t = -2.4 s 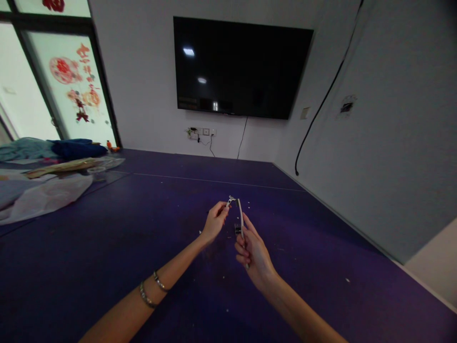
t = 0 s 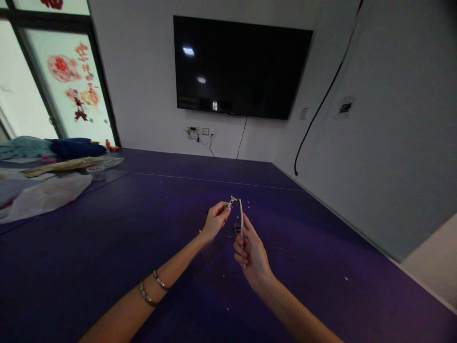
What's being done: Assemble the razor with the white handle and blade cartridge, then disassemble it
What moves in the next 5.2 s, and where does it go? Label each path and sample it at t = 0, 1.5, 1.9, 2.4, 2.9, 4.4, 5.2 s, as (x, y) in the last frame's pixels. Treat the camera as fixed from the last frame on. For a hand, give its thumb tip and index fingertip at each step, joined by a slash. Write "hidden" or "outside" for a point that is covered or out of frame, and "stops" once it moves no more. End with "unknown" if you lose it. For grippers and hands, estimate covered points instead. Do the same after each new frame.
black and silver razor handle: (229, 205) (226, 206) (230, 210) stops
white toothbrush: (242, 222) (256, 205) (251, 208) (251, 210) (251, 212) (252, 212) (238, 234)
left hand: (233, 209)/(234, 209) (230, 207)/(232, 204) (231, 211)/(236, 214) (232, 211)/(236, 217) (235, 214)/(239, 221) (232, 210)/(235, 213) (233, 212)/(235, 216)
right hand: (243, 226)/(243, 214) (257, 211)/(252, 214) (256, 213)/(251, 217) (256, 214)/(250, 212) (255, 217)/(249, 214) (252, 213)/(245, 208) (240, 239)/(231, 241)

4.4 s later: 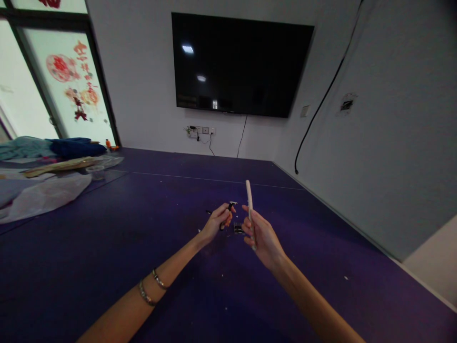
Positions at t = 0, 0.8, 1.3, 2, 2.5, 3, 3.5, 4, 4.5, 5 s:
white toothbrush: (251, 212) (237, 234) (239, 233) (239, 234) (241, 232) (239, 229) (240, 231) stops
right hand: (251, 212)/(243, 208) (238, 239)/(230, 241) (240, 240)/(231, 243) (240, 240)/(232, 243) (241, 239)/(232, 242) (239, 237)/(233, 242) (240, 237)/(234, 242) (239, 239)/(232, 242) (241, 237)/(236, 243) (239, 240)/(232, 243)

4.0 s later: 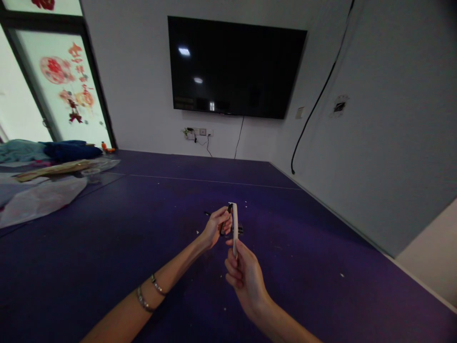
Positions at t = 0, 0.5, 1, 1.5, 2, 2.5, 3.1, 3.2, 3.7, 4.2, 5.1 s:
black and silver razor handle: (228, 212) (229, 213) (227, 211) (224, 206) (225, 211) (225, 210) (226, 212) (225, 212) (225, 212) (227, 224) (230, 231)
white toothbrush: (236, 233) (238, 232) (236, 233) (257, 199) (249, 210) (247, 209) (247, 211) (246, 211) (247, 213) (250, 206) (245, 213)
left hand: (231, 213)/(232, 217) (231, 213)/(234, 216) (229, 211)/(232, 215) (224, 208)/(229, 210) (228, 212)/(231, 213) (229, 213)/(231, 213) (229, 213)/(231, 213) (229, 213)/(231, 213) (229, 212)/(230, 214) (232, 215)/(232, 217) (237, 222)/(236, 226)
right hand: (237, 239)/(230, 242) (239, 237)/(234, 243) (237, 240)/(230, 244) (258, 203)/(253, 201) (255, 214)/(247, 208) (253, 214)/(245, 207) (254, 216)/(246, 210) (254, 215)/(246, 210) (254, 217)/(247, 212) (255, 210)/(249, 203) (250, 215)/(244, 211)

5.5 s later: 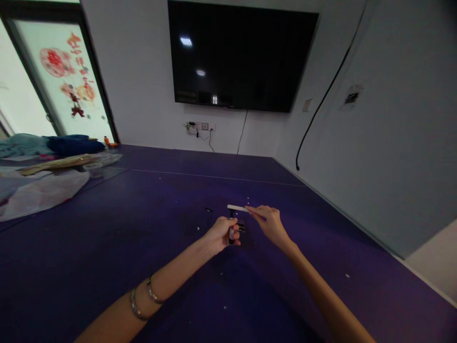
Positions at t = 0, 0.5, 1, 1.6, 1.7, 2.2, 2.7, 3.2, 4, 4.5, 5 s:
black and silver razor handle: (231, 229) (232, 229) (230, 228) (230, 227) (231, 227) (220, 200) (221, 201) (223, 204) (223, 208) stops
white toothbrush: (246, 210) (248, 210) (249, 211) (251, 210) (254, 208) (259, 205) (236, 243) (231, 245) stops
left hand: (238, 220)/(238, 224) (239, 221)/(238, 224) (237, 219)/(237, 222) (236, 218)/(235, 221) (237, 218)/(236, 220) (226, 197)/(226, 198) (226, 198)/(227, 199) (229, 200)/(229, 203) (229, 205)/(228, 208) (230, 208)/(230, 210) (230, 208)/(230, 211)
right hand: (252, 213)/(246, 207) (253, 213)/(247, 207) (253, 213)/(247, 208) (255, 213)/(249, 209) (257, 211)/(253, 206) (260, 209)/(258, 210) (236, 232)/(237, 239) (232, 235)/(235, 235) (242, 224)/(239, 224) stops

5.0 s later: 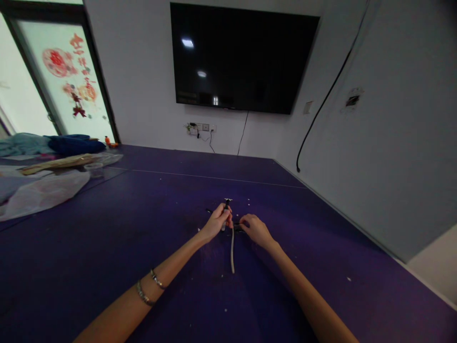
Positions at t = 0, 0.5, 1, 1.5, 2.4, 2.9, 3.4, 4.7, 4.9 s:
black and silver razor handle: (225, 212) (222, 210) (222, 210) (229, 214) (234, 219) stops
dark razor blade cartridge: (239, 224) (241, 215) (239, 214) (238, 207) stops
left hand: (231, 210)/(231, 212) (228, 206)/(227, 209) (227, 207)/(226, 208) (232, 215)/(232, 215) (239, 224)/(234, 223) stops
right hand: (243, 224)/(240, 225) (246, 215)/(239, 214) (244, 216)/(239, 212) (244, 210)/(242, 207) (244, 209)/(238, 204) (245, 209)/(238, 201) (245, 208)/(239, 199) (244, 208)/(238, 201) (244, 208)/(238, 203)

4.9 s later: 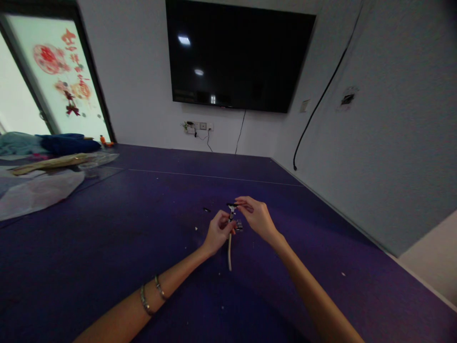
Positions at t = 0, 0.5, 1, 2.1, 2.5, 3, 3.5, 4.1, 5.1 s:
black and silver razor handle: (231, 217) (231, 217) (232, 217) (226, 210) (224, 228) (222, 236) stops
dark razor blade cartridge: (231, 204) (232, 205) (233, 205) (234, 191) (222, 212) (221, 221) stops
left hand: (236, 221)/(230, 221) (237, 222)/(231, 222) (239, 221)/(233, 221) (230, 204)/(236, 203) (205, 195)/(209, 196) (202, 195)/(207, 197) (206, 202)/(208, 201) (205, 211)/(208, 207) (206, 210)/(206, 212)
right hand: (240, 207)/(235, 201) (241, 207)/(234, 201) (242, 207)/(235, 200) (224, 216)/(224, 223) (224, 233)/(227, 239) (221, 240)/(225, 242) (241, 231)/(235, 219) (238, 232)/(234, 215) (241, 224)/(238, 213)

